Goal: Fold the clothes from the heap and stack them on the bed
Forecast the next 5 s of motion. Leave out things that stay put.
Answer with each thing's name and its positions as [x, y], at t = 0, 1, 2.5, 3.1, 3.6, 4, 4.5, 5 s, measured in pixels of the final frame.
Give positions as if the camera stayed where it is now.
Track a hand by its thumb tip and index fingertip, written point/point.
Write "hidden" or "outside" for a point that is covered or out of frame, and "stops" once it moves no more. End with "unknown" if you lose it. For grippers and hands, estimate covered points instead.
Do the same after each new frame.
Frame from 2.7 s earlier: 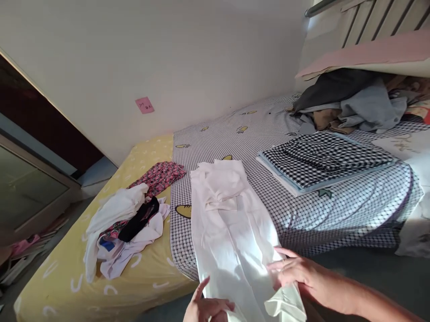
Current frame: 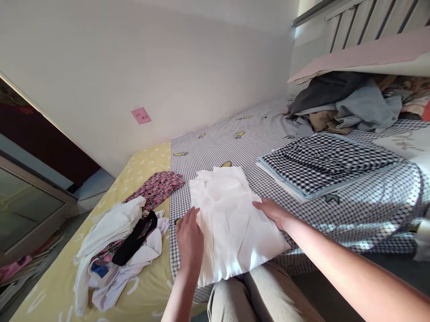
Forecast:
white button-up shirt: [230, 225] [230, 221] [227, 222] [223, 224] [222, 219] [227, 218] [232, 223] [230, 220]
left hand: [192, 222]/[200, 211] [216, 226]/[219, 212] [179, 220]/[187, 211] [214, 225]/[219, 212] [214, 223]/[219, 212] stops
right hand: [249, 201]/[250, 204] [238, 216]/[237, 211] [225, 222]/[217, 213] [223, 217]/[216, 208] [224, 215]/[218, 206] [237, 191]/[232, 192] [274, 210]/[251, 204] [266, 229]/[245, 224]

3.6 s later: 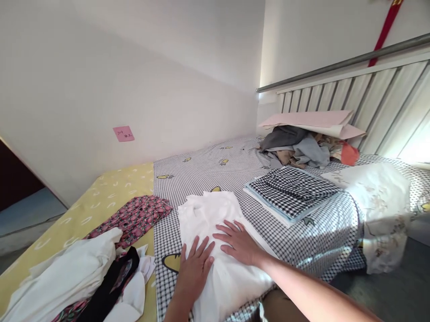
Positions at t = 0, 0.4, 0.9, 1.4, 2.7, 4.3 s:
white button-up shirt: [218, 252] [224, 250] [230, 255] [227, 253] [228, 253] [223, 252]
left hand: [210, 258]/[214, 243] [208, 259]/[214, 244] [208, 259]/[214, 244] [210, 256]/[215, 245] outside/[179, 294] unknown
right hand: [221, 247]/[213, 236] [233, 218]/[227, 219] [270, 237]/[249, 231] [264, 260]/[244, 256] [267, 270]/[252, 261] [236, 216]/[230, 210]

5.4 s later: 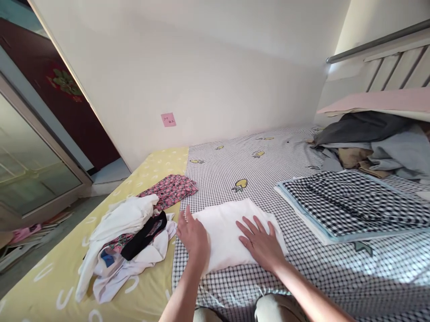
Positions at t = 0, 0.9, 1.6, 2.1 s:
left hand: [195, 220]/[191, 208] [230, 232]/[228, 219] [231, 234]/[231, 221] [198, 241]/[201, 229]
right hand: [240, 236]/[237, 223] [279, 248]/[274, 230] [235, 232]/[232, 219] [236, 231]/[233, 219]

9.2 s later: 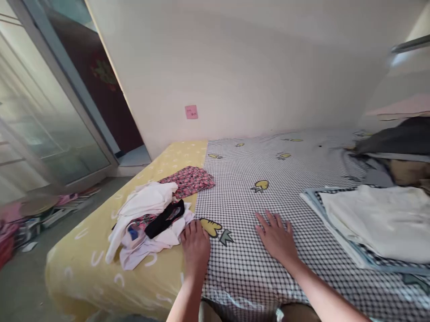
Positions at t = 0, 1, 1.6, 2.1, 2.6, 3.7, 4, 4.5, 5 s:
white short-sleeved collared shirt: [141, 204] [143, 202] [150, 201] [201, 201] [240, 229] stops
left hand: [200, 231]/[198, 221] [154, 205]/[153, 194] [135, 199]/[131, 203] [238, 213]/[236, 214] [210, 228]/[208, 219] [202, 227]/[204, 224] [193, 227]/[197, 223] [203, 234]/[206, 226] [202, 230]/[205, 228]
right hand: [258, 224]/[257, 213] [259, 225]/[259, 214] [257, 224]/[257, 213] [260, 224]/[259, 214] [264, 228]/[258, 216] [291, 218]/[285, 223] unknown

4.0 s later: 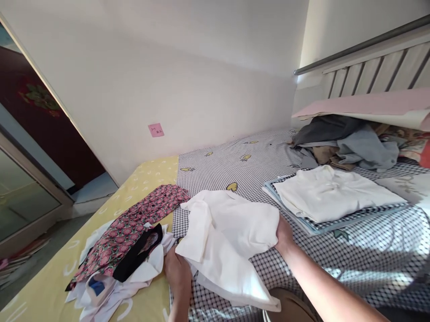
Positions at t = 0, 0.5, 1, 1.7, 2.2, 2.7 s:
left hand: [174, 252]/[179, 246] [185, 256]/[187, 246] [184, 252]/[187, 248] [187, 253]/[190, 247] stops

